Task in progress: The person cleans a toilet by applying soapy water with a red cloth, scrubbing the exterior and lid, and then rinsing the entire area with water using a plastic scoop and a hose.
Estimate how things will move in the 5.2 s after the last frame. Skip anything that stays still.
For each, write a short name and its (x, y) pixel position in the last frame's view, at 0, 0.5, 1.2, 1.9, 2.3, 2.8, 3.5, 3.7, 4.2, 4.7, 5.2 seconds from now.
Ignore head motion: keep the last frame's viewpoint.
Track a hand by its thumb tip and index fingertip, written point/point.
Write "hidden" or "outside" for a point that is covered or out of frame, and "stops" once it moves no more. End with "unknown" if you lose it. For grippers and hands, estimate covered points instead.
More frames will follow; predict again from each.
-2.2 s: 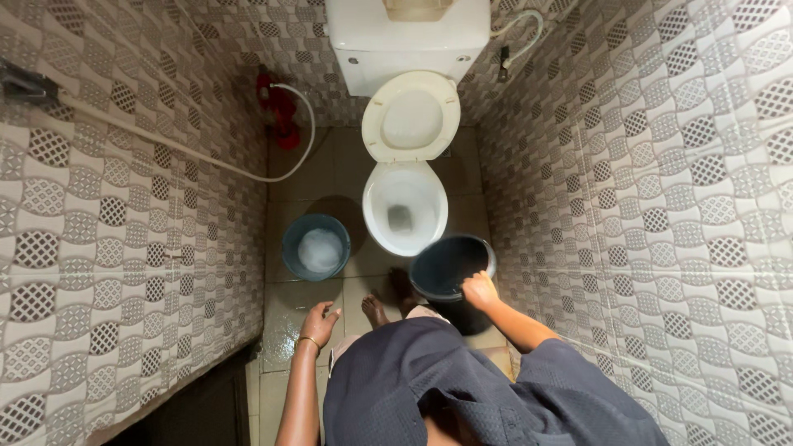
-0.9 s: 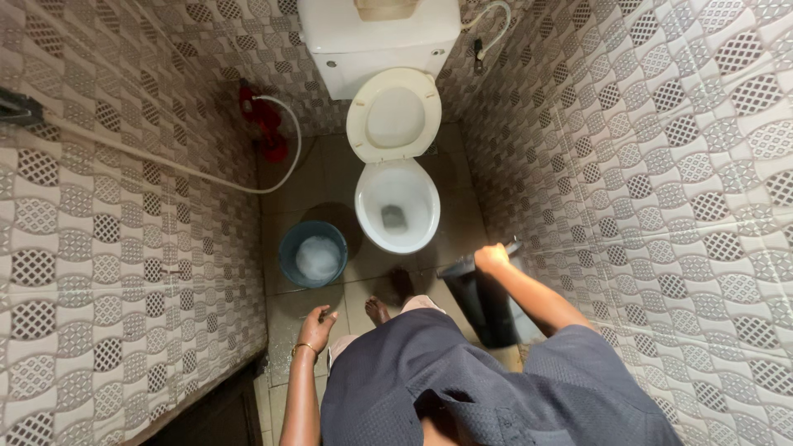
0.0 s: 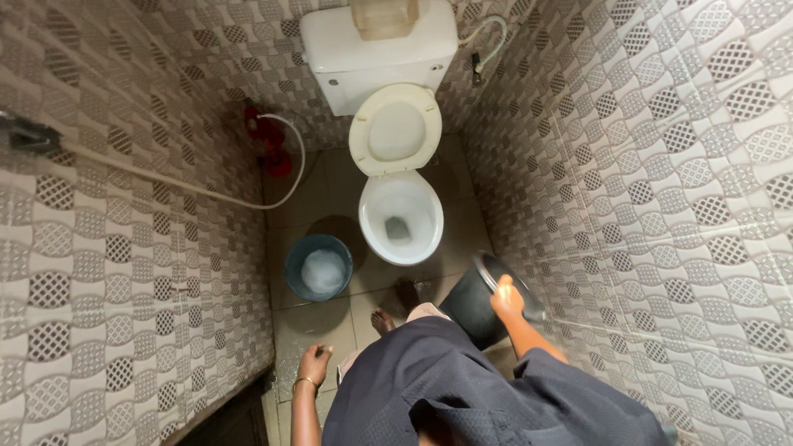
black plastic bucket: (483, 304) (484, 316) (484, 324) (474, 324) (475, 315) stops
left hand: (336, 340)/(327, 336) (344, 324)/(335, 317) (438, 351)/(431, 337) (445, 373)/(440, 355) (435, 367)/(428, 358) (427, 379)/(421, 367) (378, 418)/(371, 407) (383, 424)/(376, 412) (397, 423)/(389, 410) (424, 423)/(418, 408) (456, 403)/(456, 367)
right hand: (497, 288)/(505, 281) (506, 305)/(508, 318) (527, 332)/(531, 330) (497, 328)/(499, 319) (491, 325)/(491, 316) (608, 436)/(612, 440) outside outside outside outside (473, 401)/(501, 386)

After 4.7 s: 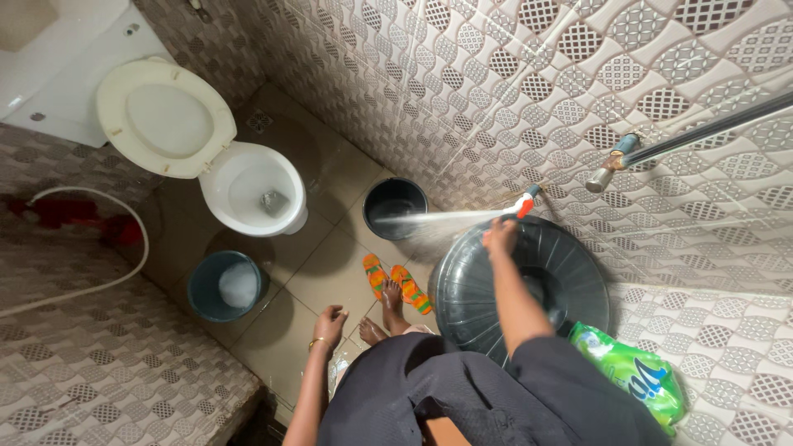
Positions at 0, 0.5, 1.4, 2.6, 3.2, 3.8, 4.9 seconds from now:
left hand: (349, 308)/(342, 303) (365, 275)/(346, 251) (325, 299)/(297, 278) (339, 315)/(323, 290) (366, 306)/(353, 282) (389, 296)/(375, 269) (363, 295)/(343, 272)
right hand: (494, 212)/(503, 216) (374, 263)/(387, 236) (330, 291)/(345, 258) (345, 296)/(362, 266) (374, 287)/(392, 256) (392, 268)/(407, 237) (365, 271)/(379, 235)

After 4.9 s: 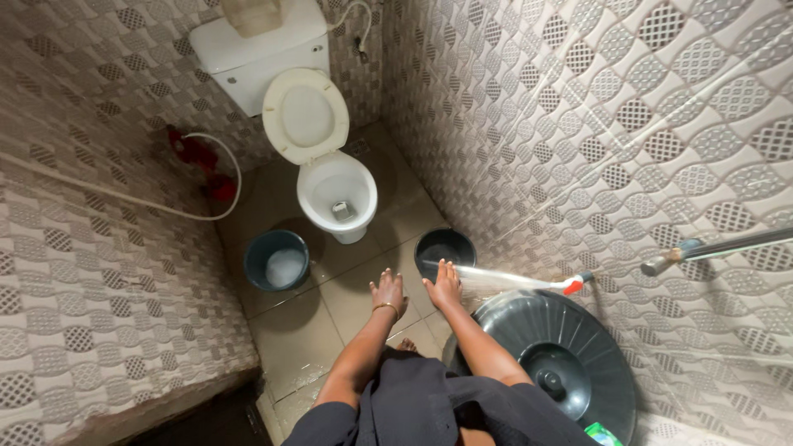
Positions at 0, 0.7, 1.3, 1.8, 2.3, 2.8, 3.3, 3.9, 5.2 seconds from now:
left hand: (407, 299)/(397, 272) (379, 283)/(372, 255) (387, 279)/(377, 246) (417, 280)/(405, 249) (424, 282)/(404, 257) (427, 283)/(407, 258) (427, 288)/(408, 262) (424, 287)/(404, 263) (427, 290)/(413, 270)
right hand: (419, 277)/(443, 251) (394, 271)/(421, 248) (406, 278)/(432, 254) (449, 283)/(478, 266) (452, 286)/(479, 265) (443, 285)/(468, 261) (425, 288)/(444, 258) (423, 284)/(441, 255) (467, 278)/(494, 265)

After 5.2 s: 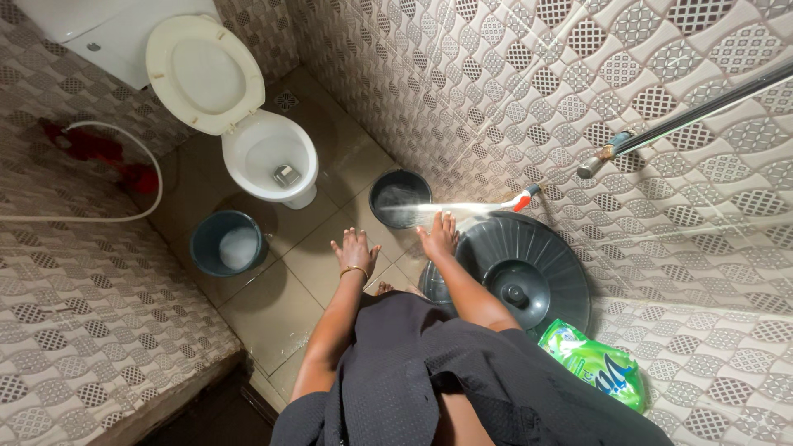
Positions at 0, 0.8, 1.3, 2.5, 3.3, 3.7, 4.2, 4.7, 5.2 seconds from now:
left hand: (378, 247)/(360, 231) (384, 251)/(368, 228) (380, 248)/(362, 224) (373, 251)/(358, 225) (323, 229)/(314, 202) (341, 224)/(332, 193) (336, 214)/(330, 182) stops
right hand: (415, 226)/(440, 206) (420, 228)/(445, 207) (420, 230)/(443, 208) (408, 231)/(433, 207) (357, 217)/(386, 198) (371, 217)/(400, 199) (374, 208)/(404, 191) stops

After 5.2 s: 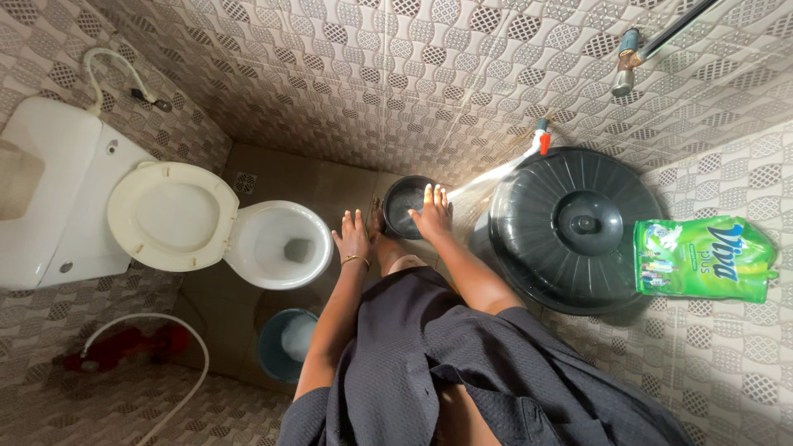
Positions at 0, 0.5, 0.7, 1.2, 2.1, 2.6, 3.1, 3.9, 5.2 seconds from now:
left hand: (374, 236)/(355, 209) (379, 238)/(357, 212) (382, 238)/(360, 212) (404, 246)/(381, 221) (437, 263)/(411, 242) (440, 259)/(414, 239) (440, 252)/(415, 230) (435, 262)/(410, 239) (442, 252)/(417, 229)
right hand: (409, 211)/(430, 183) (410, 216)/(430, 187) (411, 219)/(431, 190) (429, 231)/(448, 199) (454, 247)/(466, 211) (458, 246)/(470, 205) (462, 237)/(478, 198) (460, 247)/(475, 209) (472, 231)/(489, 195)

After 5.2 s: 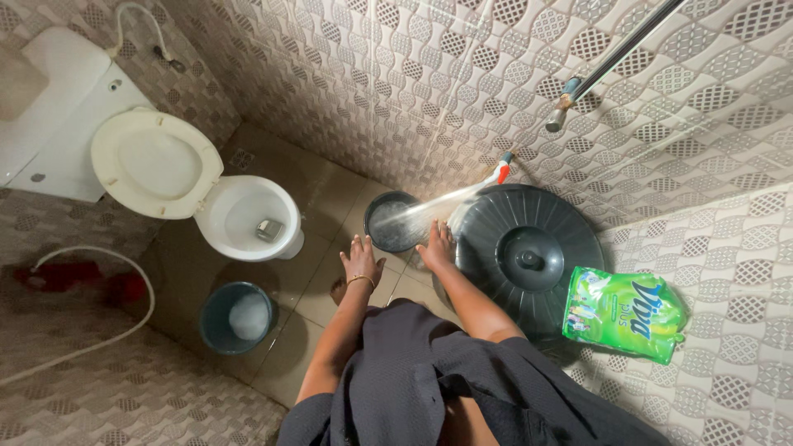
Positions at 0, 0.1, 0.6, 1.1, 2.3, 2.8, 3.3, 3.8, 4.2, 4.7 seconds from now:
left hand: (385, 260)/(366, 235) (386, 259)/(367, 234) (389, 256)/(369, 232) (378, 259)/(357, 237) (352, 279)/(333, 257) stops
right hand: (416, 245)/(436, 214) (417, 244)/(438, 213) (419, 244)/(439, 212) (413, 247)/(431, 216) (384, 265)/(403, 233) (383, 271)/(403, 240) stops

